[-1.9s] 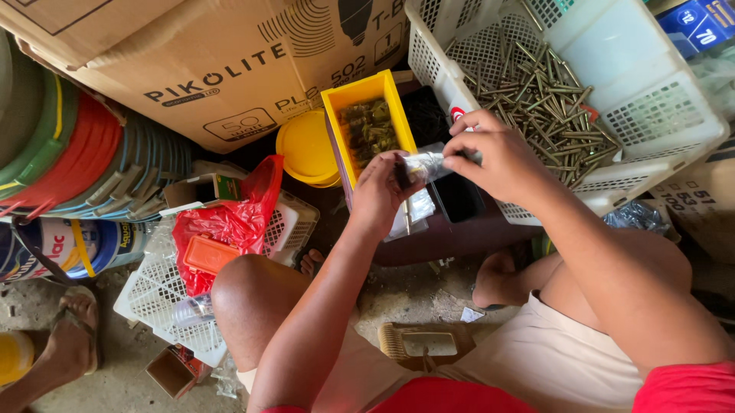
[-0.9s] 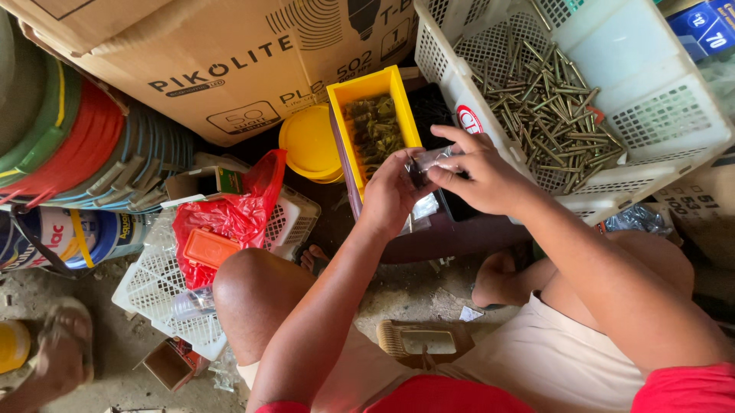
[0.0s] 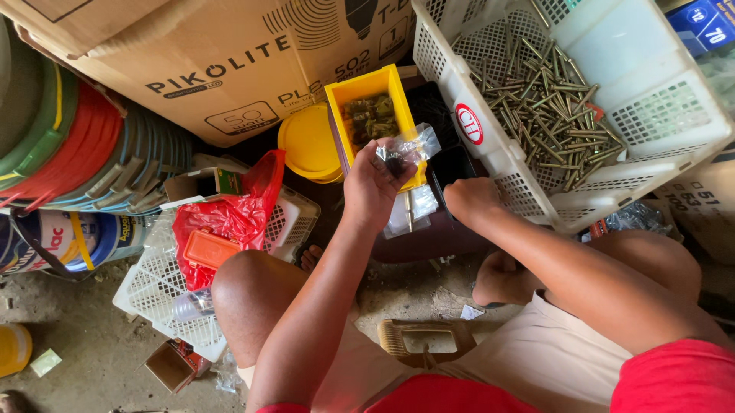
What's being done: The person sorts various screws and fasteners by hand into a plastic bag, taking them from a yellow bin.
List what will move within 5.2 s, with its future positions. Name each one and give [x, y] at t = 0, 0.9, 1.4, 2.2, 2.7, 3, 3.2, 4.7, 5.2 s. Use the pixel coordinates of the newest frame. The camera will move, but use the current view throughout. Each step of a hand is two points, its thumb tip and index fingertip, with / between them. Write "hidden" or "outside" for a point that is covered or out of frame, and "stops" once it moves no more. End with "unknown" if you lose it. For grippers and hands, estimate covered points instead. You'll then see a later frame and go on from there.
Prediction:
small clear plastic bag with dark screws: [408, 150] [430, 168] [425, 160] [426, 169] [425, 161] [415, 153] [415, 147] [424, 165] [423, 163]
left hand: [372, 146]/[390, 145] [404, 153]/[424, 157] [394, 152]/[415, 148] [405, 156]/[427, 152] [397, 153]/[418, 147] [388, 149]/[405, 141] [382, 150]/[395, 145] [397, 156]/[411, 152] [395, 155]/[408, 148]
right hand: [457, 199]/[465, 207] [462, 166]/[461, 161] [448, 153]/[446, 154] [432, 172]/[440, 167] [430, 167]/[432, 157] [443, 138]/[437, 132] [451, 136]/[449, 131] [441, 156]/[438, 151] [427, 164]/[431, 157]

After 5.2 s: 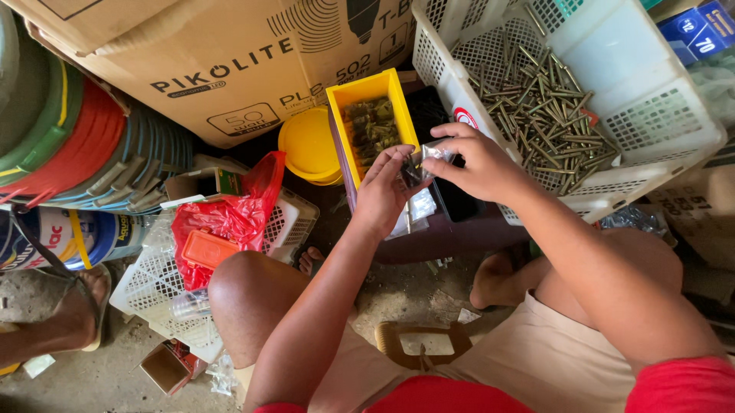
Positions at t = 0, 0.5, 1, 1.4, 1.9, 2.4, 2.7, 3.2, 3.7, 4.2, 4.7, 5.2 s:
small clear plastic bag with dark screws: [423, 163] [422, 161] [419, 158] [405, 148] [407, 147] [409, 147] [406, 148] [419, 157] [426, 167] [422, 163] [409, 156] [405, 154]
left hand: [395, 155]/[408, 148] [401, 156]/[414, 146] [395, 151]/[412, 141] [374, 150]/[385, 142] [375, 151]/[385, 144] [368, 148]/[387, 139] [370, 149]/[385, 140] [388, 152]/[399, 147] [398, 155]/[408, 152] [389, 154]/[400, 151] [376, 150]/[388, 148] [373, 150]/[384, 147]
right hand: [427, 163]/[430, 157] [423, 165]/[431, 159] [420, 160]/[426, 158] [453, 123]/[443, 125] [455, 197]/[456, 193] [450, 188]/[457, 196] [455, 188]/[448, 183] [444, 147]/[446, 137] [443, 155]/[442, 158] [457, 127]/[443, 127] [459, 202]/[466, 210] [447, 169]/[446, 169]

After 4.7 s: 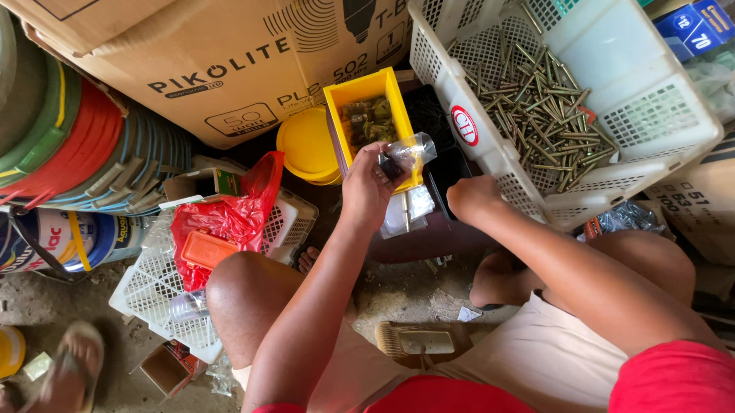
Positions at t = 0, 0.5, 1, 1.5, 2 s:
small clear plastic bag with dark screws: [407, 155] [403, 153] [411, 158] [420, 163] [421, 167]
left hand: [374, 149]/[386, 147] [371, 149]/[381, 146] [383, 152]/[393, 150] [390, 154]/[401, 154] [394, 155]/[404, 154]
right hand: [457, 201]/[464, 209] [445, 167]/[444, 167] [437, 158]/[438, 150] [436, 148]/[430, 161] [434, 184]/[434, 175]

